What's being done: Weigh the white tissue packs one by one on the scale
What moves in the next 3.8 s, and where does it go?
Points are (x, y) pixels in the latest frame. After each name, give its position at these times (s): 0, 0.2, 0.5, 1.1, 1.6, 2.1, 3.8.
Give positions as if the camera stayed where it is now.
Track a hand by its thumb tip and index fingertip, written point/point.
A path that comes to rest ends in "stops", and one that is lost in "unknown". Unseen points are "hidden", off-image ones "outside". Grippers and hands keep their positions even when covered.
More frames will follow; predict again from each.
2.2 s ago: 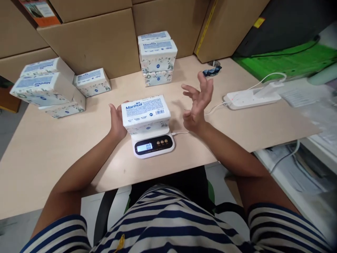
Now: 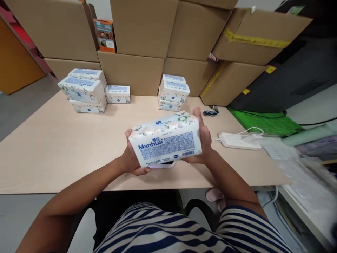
white Manhua tissue pack: (166, 140) (161, 130) (168, 112) (168, 113) (173, 115) stops
white Manhua tissue pack: (117, 94) (117, 94) (117, 94) (117, 94) (117, 94) (118, 107) (157, 131)
right hand: (169, 160)/(178, 112) (169, 142)/(179, 100) (169, 115)/(182, 96) (173, 117)/(172, 109) (145, 109)/(142, 102) (100, 110)/(107, 102) (157, 143)/(152, 117)

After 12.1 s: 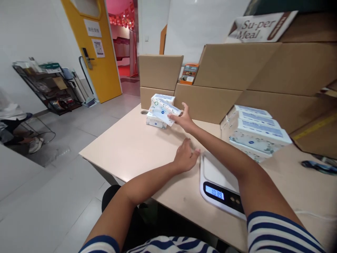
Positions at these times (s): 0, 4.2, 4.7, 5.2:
white Manhua tissue pack: (164, 112) (270, 173) outside (295, 125)
right hand: (170, 116)/(183, 101) (239, 190)/(318, 175) outside (284, 132)/(300, 123)

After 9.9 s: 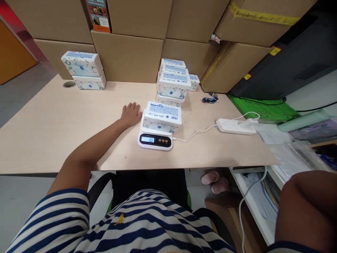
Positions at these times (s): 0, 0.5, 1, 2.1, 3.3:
left hand: (141, 112)/(139, 106) (142, 111)/(140, 105) (129, 107)/(136, 107) unknown

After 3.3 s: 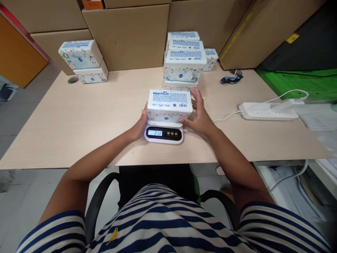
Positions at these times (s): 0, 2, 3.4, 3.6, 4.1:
white Manhua tissue pack: (169, 105) (167, 123) (196, 50) stops
left hand: (143, 105)/(158, 96) (153, 137)/(160, 107) (130, 103)/(124, 99) (130, 103)/(125, 98) (134, 103)/(130, 99)
right hand: (178, 124)/(194, 86) (185, 122)/(209, 88) (205, 41)/(209, 34) (209, 53)/(215, 33) (181, 31)/(172, 15)

